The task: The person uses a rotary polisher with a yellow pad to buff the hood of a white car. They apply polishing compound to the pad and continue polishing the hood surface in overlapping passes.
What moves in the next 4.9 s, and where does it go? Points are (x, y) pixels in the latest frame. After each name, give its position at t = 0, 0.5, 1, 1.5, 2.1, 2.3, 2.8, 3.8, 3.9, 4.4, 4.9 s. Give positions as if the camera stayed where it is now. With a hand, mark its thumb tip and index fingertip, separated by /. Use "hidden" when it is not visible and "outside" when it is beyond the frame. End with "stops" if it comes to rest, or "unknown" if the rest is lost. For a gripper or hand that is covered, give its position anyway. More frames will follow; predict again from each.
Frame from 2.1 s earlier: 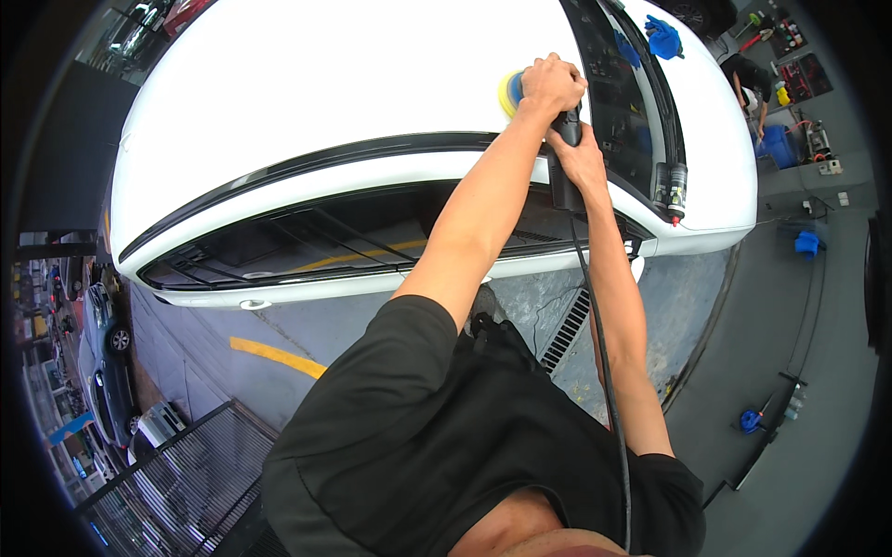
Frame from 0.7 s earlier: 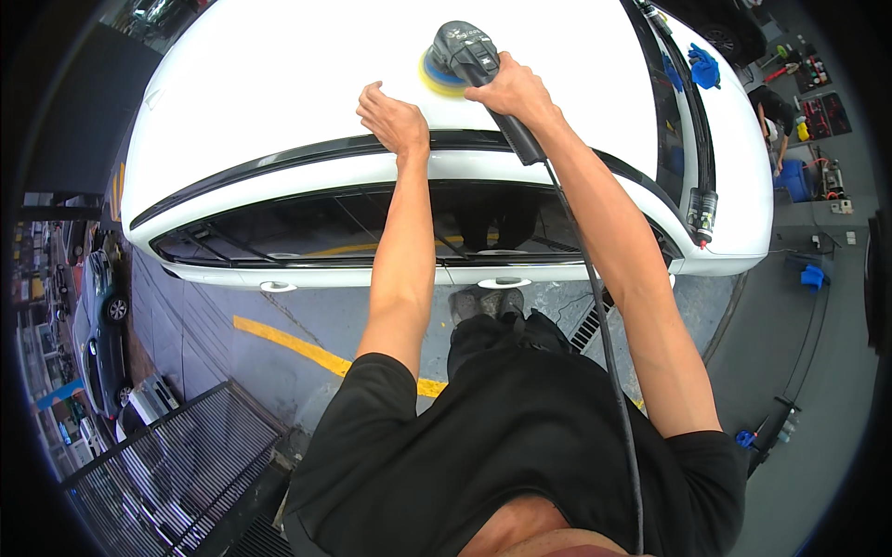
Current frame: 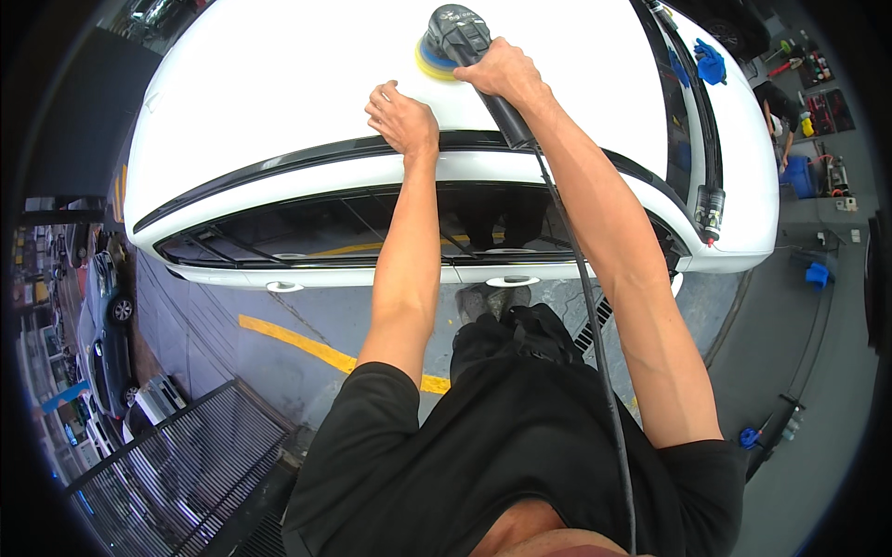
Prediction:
black corded polisher with yellow pad: (470, 54) (498, 58) (527, 63) (549, 68) (588, 77) (604, 82) (639, 95) (677, 109) (677, 103) (674, 79) (659, 67)
left hand: (404, 101)/(394, 86) (404, 96)/(391, 87) (398, 95)/(384, 87) (396, 96)/(384, 88) (390, 95)/(378, 88) (391, 96)/(379, 89) (389, 96)/(376, 90) (394, 97)/(382, 93) stops
right hand: (456, 78)/(495, 60) (483, 78)/(520, 65) (513, 82)/(545, 72) (537, 87)/(565, 81) (576, 93)/(600, 92) (592, 97)/(612, 99) (628, 108)/(645, 111) (673, 122)/(679, 131) (673, 115)/(679, 125) (671, 90)/(676, 102) (655, 78)/(668, 89)

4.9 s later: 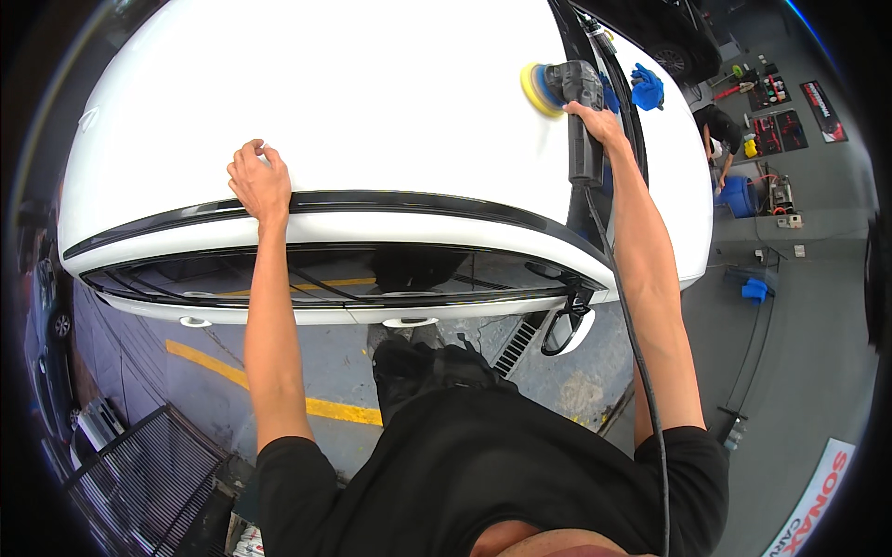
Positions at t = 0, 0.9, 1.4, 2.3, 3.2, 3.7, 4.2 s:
black corded polisher with yellow pad: (577, 97) (521, 79) (468, 59) (383, 48) (364, 25) (399, 17) (438, 22)
right hand: (568, 111)/(586, 122) (508, 95)/(537, 104) (455, 77)/(488, 83) (368, 70)/(403, 62) (348, 41)/(379, 35) (379, 32)/(409, 30) (419, 34)/(449, 35)

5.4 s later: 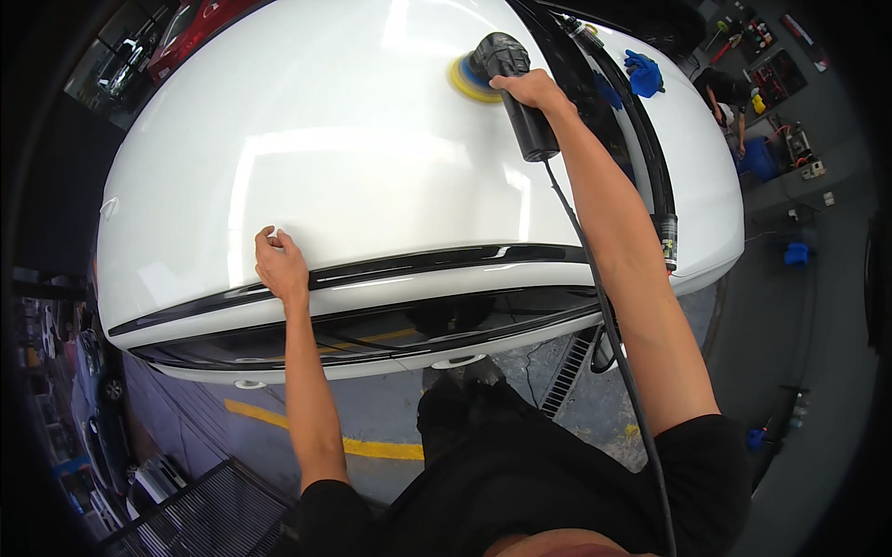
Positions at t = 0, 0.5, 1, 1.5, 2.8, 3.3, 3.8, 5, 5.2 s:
black corded polisher with yellow pad: (507, 74) (552, 83) (576, 88) (578, 72) (541, 48) (513, 40) (493, 36) (401, 28) (385, 31)
right hand: (494, 86)/(523, 92) (543, 93)/(568, 99) (572, 98)/(590, 106) (573, 79)/(585, 93) (534, 57)/(558, 64) (504, 51)/(533, 55) (482, 49)/(513, 54) (385, 43)/(421, 40) (370, 46)/(403, 38)

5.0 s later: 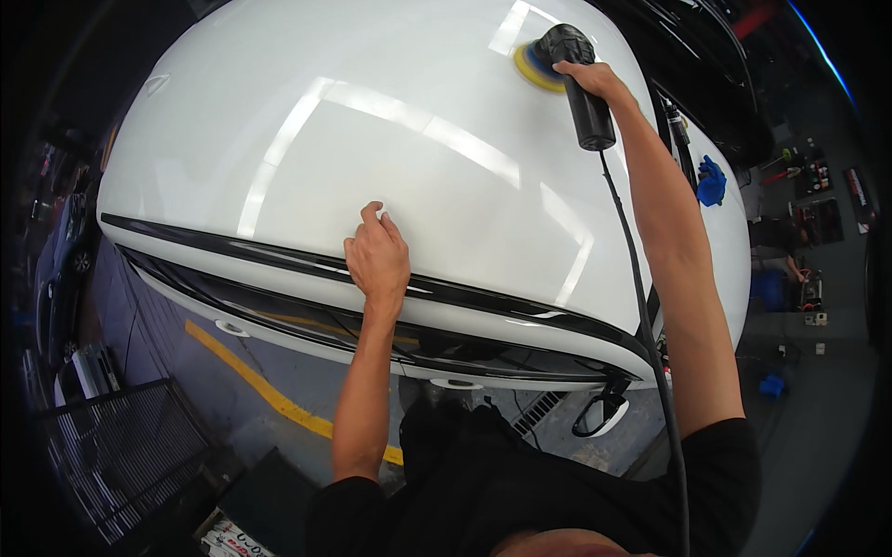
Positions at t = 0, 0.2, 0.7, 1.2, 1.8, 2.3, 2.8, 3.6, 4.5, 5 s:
black corded polisher with yellow pad: (571, 63) (554, 56) (511, 42) (480, 30) (513, 31) (569, 50) (609, 73) (664, 126) (671, 149) (642, 116)
left hand: (385, 218)/(377, 209) (388, 217)/(379, 210) (389, 218)/(380, 211) (389, 220)/(380, 212) (381, 224)/(371, 216) (376, 225)/(366, 217) (374, 223)/(364, 216) (372, 223)/(361, 217) (374, 218)/(354, 206) (382, 216)/(361, 204)
right hand: (554, 69)/(579, 83) (538, 63)/(562, 71) (492, 49)/(522, 51) (458, 36)/(489, 37) (493, 33)/(522, 37) (550, 50)/(572, 55) (596, 74)/(614, 80) (656, 127)/(667, 128) (664, 154)/(674, 162) (630, 119)/(646, 131)

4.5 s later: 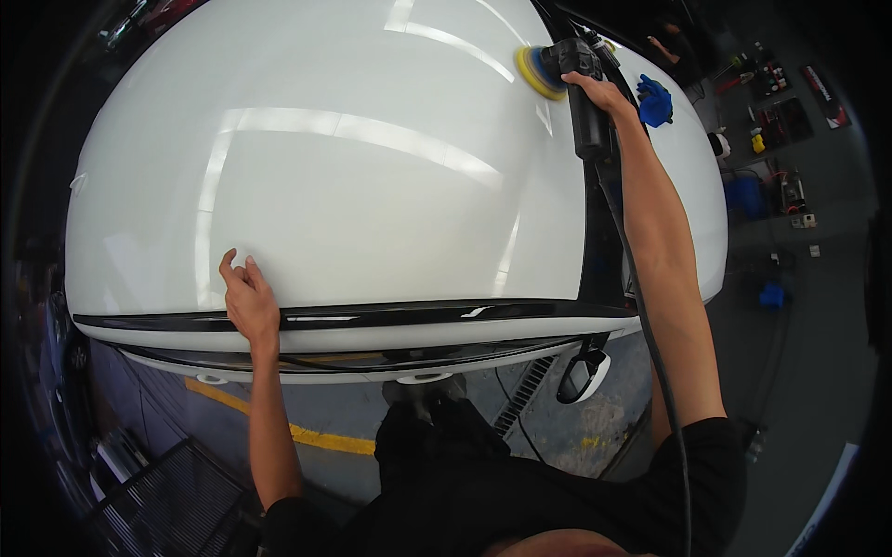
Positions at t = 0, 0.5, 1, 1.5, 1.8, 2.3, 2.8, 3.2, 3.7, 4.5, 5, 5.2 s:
black corded polisher with yellow pad: (573, 72) (520, 46) (436, 28) (337, 37) (309, 57) (384, 53) (504, 64) (576, 99) (598, 136) (488, 100) (324, 96) (287, 109)
left hand: (249, 260)/(233, 253) (254, 256)/(237, 250) (260, 253)/(241, 247) (262, 253)/(245, 246) (261, 251)/(244, 245) (256, 250)/(239, 246) (253, 251)/(236, 246) (251, 253)/(235, 248) (254, 249)/(237, 243) (265, 244)/(248, 236) stops
right hand: (562, 80)/(584, 86) (502, 54)/(534, 61) (414, 42)/(450, 40) (316, 56)/(360, 44) (292, 79)/(331, 60) (364, 71)/(408, 60) (487, 76)/(520, 81) (562, 107)/(586, 113) (588, 144)/(608, 151) (461, 111)/(506, 125) (298, 119)/(348, 111) (264, 133)/(309, 119)

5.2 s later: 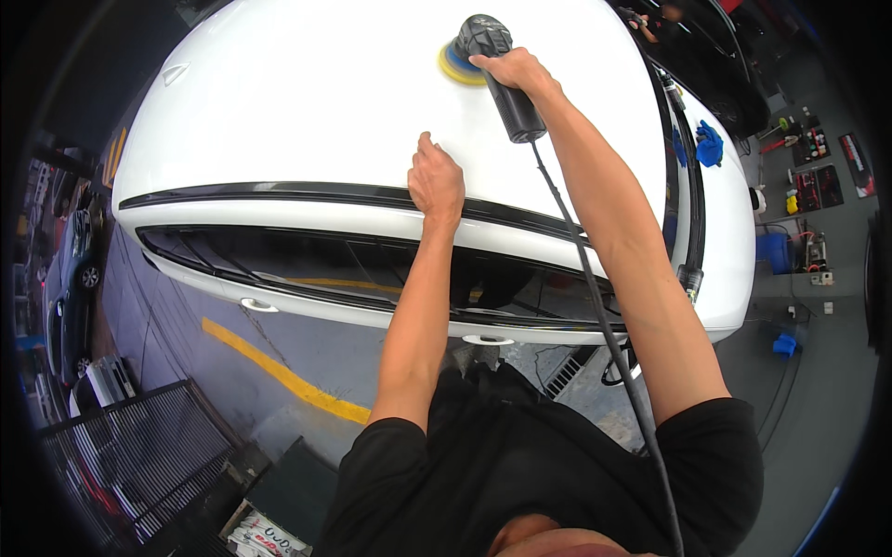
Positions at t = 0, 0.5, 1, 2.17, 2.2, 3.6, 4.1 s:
black corded polisher with yellow pad: (492, 57) (466, 79) (531, 96) (669, 173) (671, 175) (570, 142) (468, 116)
left hand: (439, 148)/(425, 137) (431, 147)/(418, 133) (429, 144)/(411, 132) (427, 143)/(407, 135) (426, 144)/(406, 136) (418, 152)/(409, 133) (398, 148)/(381, 136)
right hand: (473, 66)/(500, 73) (449, 94)/(482, 95) (514, 108)/(539, 114) (663, 179)/(675, 186) (664, 182)/(676, 190) (556, 153)/(579, 166) (456, 131)/(490, 129)

